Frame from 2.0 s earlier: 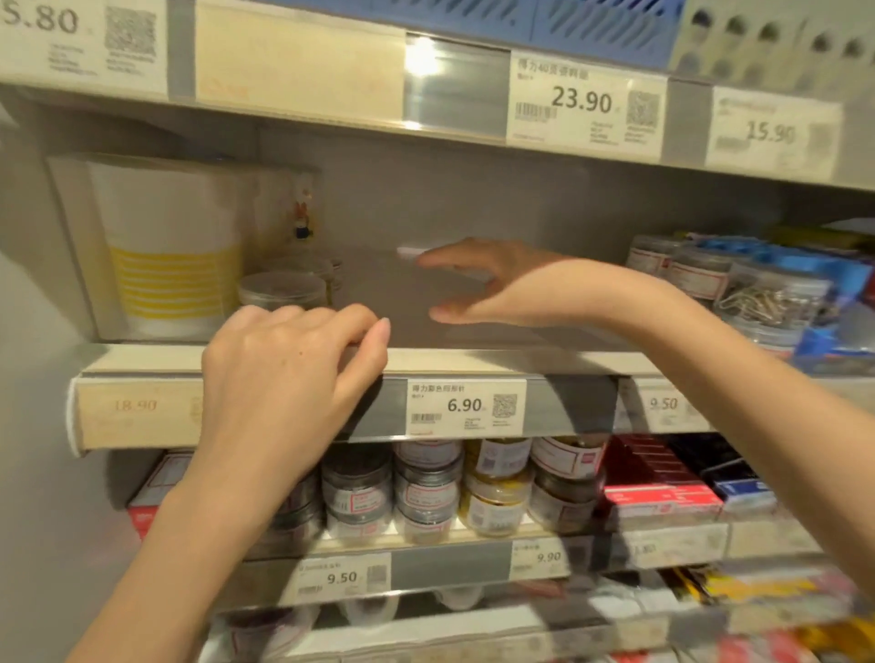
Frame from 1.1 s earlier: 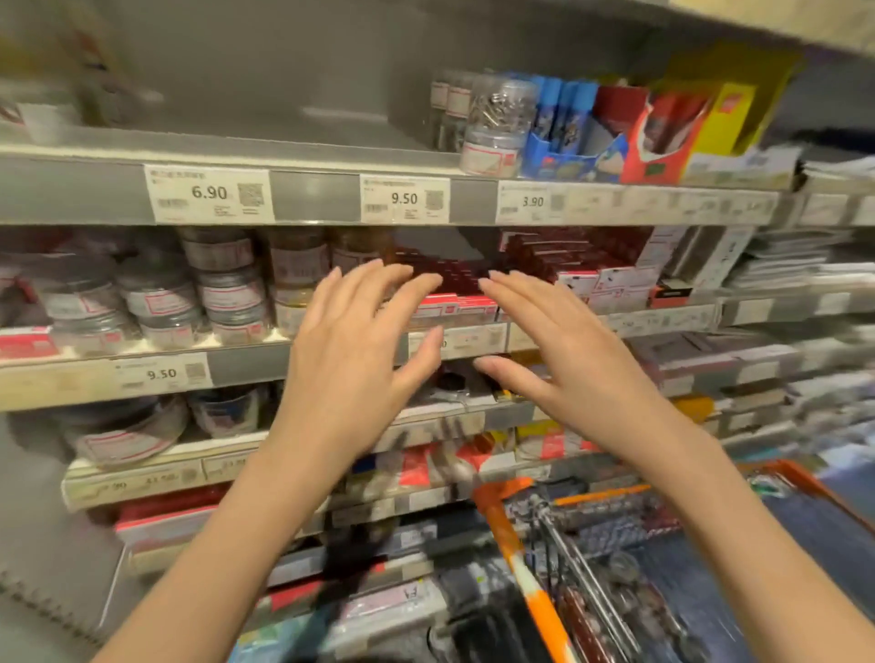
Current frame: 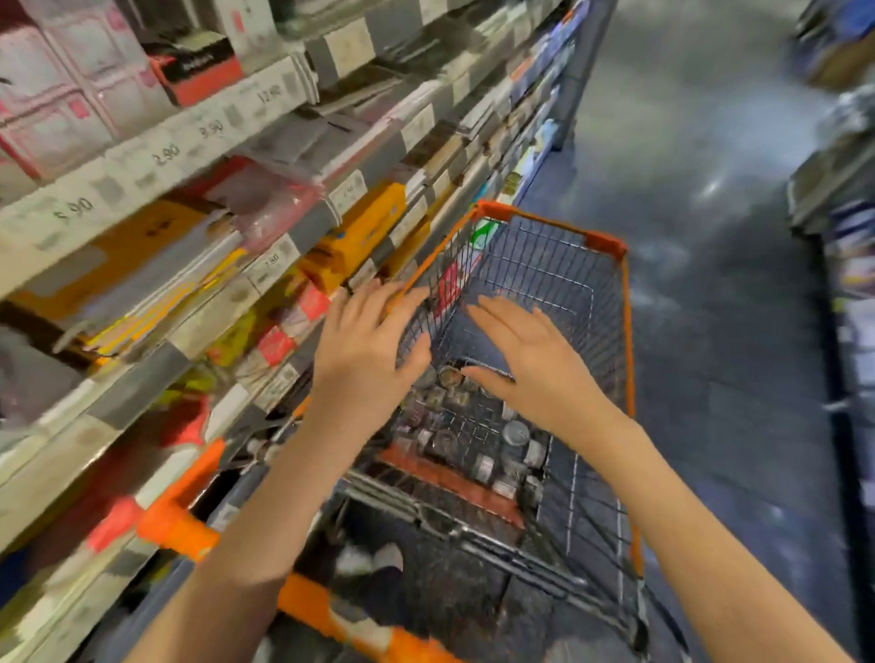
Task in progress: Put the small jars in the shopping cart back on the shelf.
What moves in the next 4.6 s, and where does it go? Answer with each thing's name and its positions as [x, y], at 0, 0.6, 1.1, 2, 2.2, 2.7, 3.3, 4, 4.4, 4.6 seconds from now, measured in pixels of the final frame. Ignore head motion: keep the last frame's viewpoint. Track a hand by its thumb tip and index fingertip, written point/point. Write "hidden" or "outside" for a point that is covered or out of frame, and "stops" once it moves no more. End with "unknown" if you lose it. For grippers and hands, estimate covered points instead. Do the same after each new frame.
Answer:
small clear jar of metal clips: hidden hidden [445, 447] [445, 447] [445, 447] [447, 447] [448, 430] [427, 441] stops
left hand: [421, 331]/[416, 294] [460, 340]/[462, 323] [449, 371]/[445, 361] [420, 418]/[424, 400] [416, 425]/[420, 406] [423, 437]/[430, 415] [438, 453]/[443, 412] [428, 456]/[438, 421] [426, 460]/[431, 429] [424, 462]/[440, 425]
right hand: [459, 368]/[468, 311] [477, 376]/[493, 344] [463, 413]/[472, 385] [443, 460]/[445, 431] [444, 461]/[446, 431] [446, 460]/[455, 432] [440, 439]/[448, 420] [468, 472]/[473, 444] [479, 476]/[483, 452] [478, 477]/[484, 453]

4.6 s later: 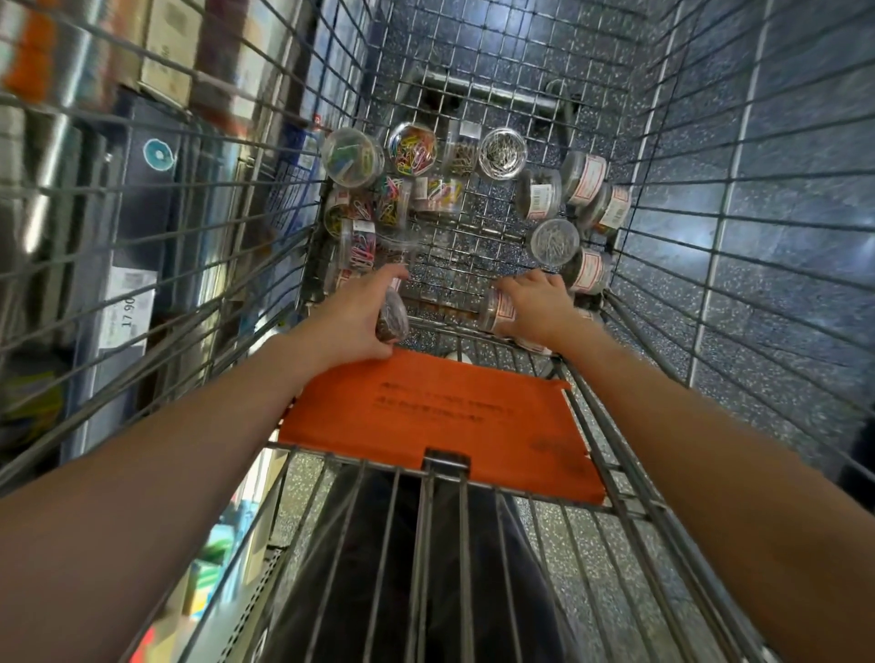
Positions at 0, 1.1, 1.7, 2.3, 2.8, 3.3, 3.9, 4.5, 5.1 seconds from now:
small clear jar of metal clips: [390, 313] [391, 298] [396, 299] [376, 304] [375, 301] [377, 300] [378, 296] [342, 194] hidden
small labelled jar of colored paper clips: [500, 310] [495, 274] [421, 294] [395, 301] [394, 298] [396, 296] [398, 291] [386, 189] hidden
small clear jar of multicolored paper clips: [437, 194] [437, 194] [437, 194] [437, 194] [437, 194] [438, 196] [467, 213] [511, 144] hidden
left hand: [394, 351]/[410, 270] [415, 343]/[408, 262] [432, 343]/[415, 252] [412, 336]/[386, 275] [409, 330]/[383, 270] [409, 330]/[384, 270] [415, 333]/[383, 269] [388, 278]/[332, 148] unknown
right hand: [492, 326]/[496, 279] [488, 300]/[493, 241] [419, 324]/[419, 259] [427, 272]/[441, 233] [442, 231]/[448, 171] [444, 218]/[447, 179] [454, 231]/[474, 193] [486, 187]/[524, 100] unknown

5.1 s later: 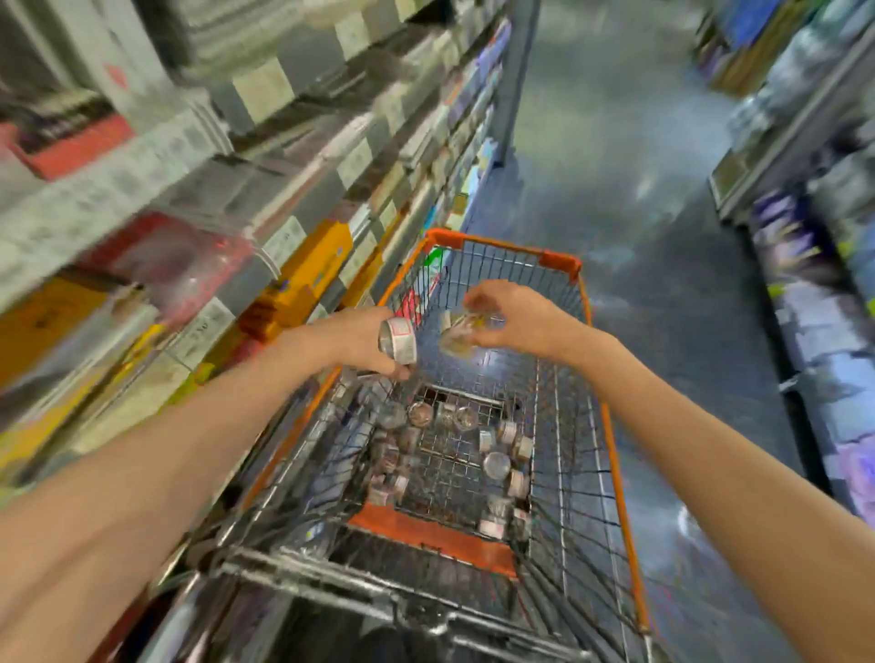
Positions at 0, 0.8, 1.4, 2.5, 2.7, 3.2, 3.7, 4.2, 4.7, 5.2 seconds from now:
small clear jar of metal clips: [386, 339] outside hidden hidden hidden hidden hidden hidden hidden hidden
small labelled jar of colored paper clips: [401, 340] outside hidden hidden hidden hidden hidden hidden hidden hidden
small clear jar of multicolored paper clips: [462, 332] [163, 407] hidden hidden hidden hidden hidden hidden hidden hidden
left hand: [411, 379]/[392, 340] outside unknown
right hand: [460, 340]/[465, 308] [145, 413]/[83, 346] unknown

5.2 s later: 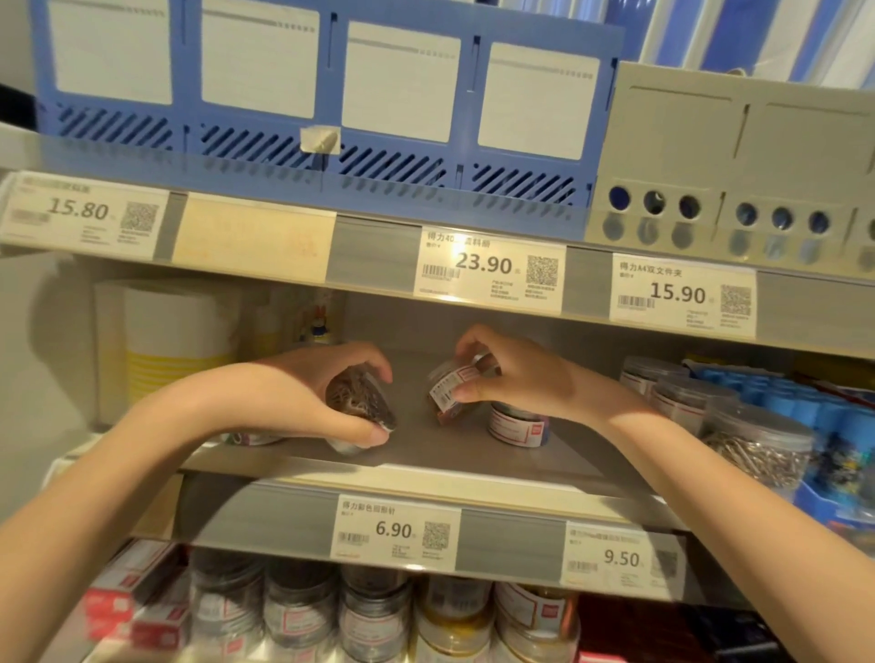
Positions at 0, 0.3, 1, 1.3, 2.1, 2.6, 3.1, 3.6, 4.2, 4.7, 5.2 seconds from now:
small clear jar of metal clips: [360, 406] [368, 411] [428, 428] [483, 439] [627, 437] [608, 447] [645, 464] [655, 479] [651, 485] stops
left hand: [395, 446]/[405, 388] [404, 444]/[423, 389] [462, 458]/[481, 411] [517, 468]/[544, 421] [671, 470]/[675, 422] [634, 477]/[675, 426] [666, 485]/[687, 426] [694, 499]/[692, 441] [585, 468]/[595, 436] [430, 419]/[429, 413] [356, 435]/[351, 458]
right hand: [449, 393]/[452, 358] [448, 413]/[456, 372] [490, 387]/[486, 363] [572, 381]/[563, 358] [712, 462]/[692, 381] [706, 470]/[695, 407] [723, 484]/[704, 398] [728, 487]/[705, 398] [697, 461]/[685, 410] [554, 423]/[539, 375] [459, 431]/[442, 377]

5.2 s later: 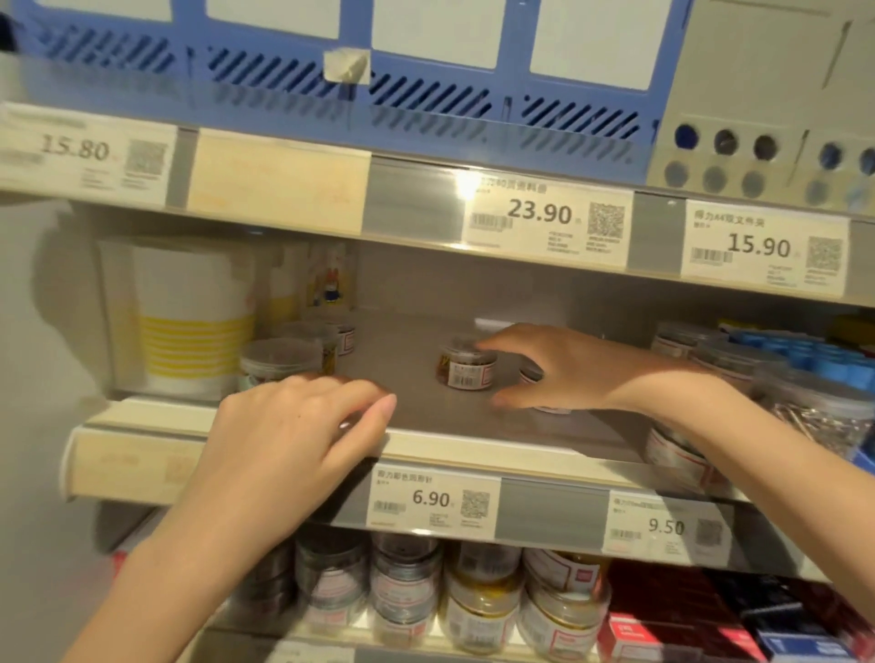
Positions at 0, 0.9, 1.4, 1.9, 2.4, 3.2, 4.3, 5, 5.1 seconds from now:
small labelled jar of colored paper clips: [468, 365] [392, 313] [334, 296] [329, 296] stops
small clear jar of multicolored paper clips: [544, 387] [544, 387] [544, 387] [544, 387] [544, 387] [546, 381] [333, 313] [303, 312] [300, 311]
left hand: [385, 401]/[378, 425] [359, 397]/[342, 424] [358, 393]/[343, 421] stops
right hand: [486, 397]/[466, 341] [381, 319]/[374, 283] [317, 299]/[322, 265] [309, 302]/[324, 272] [356, 321]/[351, 270] [546, 398]/[510, 357] [317, 314]/[318, 281] [297, 312]/[289, 277] [294, 311]/[288, 279]

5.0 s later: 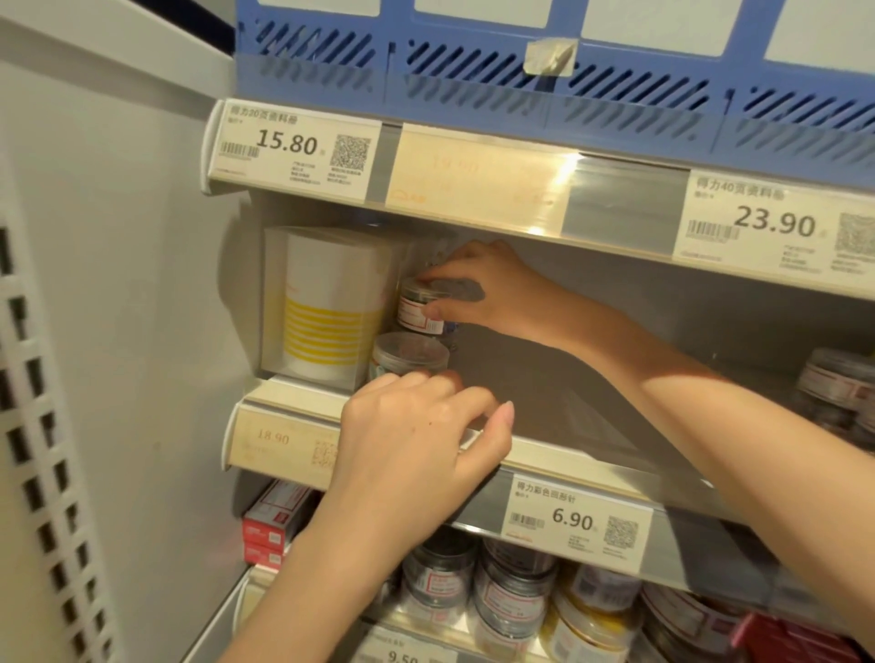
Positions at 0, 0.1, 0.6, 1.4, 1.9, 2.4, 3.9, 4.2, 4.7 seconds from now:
left hand: [501, 397]/[475, 422] [497, 396]/[473, 422] [497, 398]/[475, 425] [867, 662]/[828, 546] outside unknown
right hand: [422, 308]/[412, 273] [419, 307]/[411, 274] [438, 319]/[438, 264] outside unknown

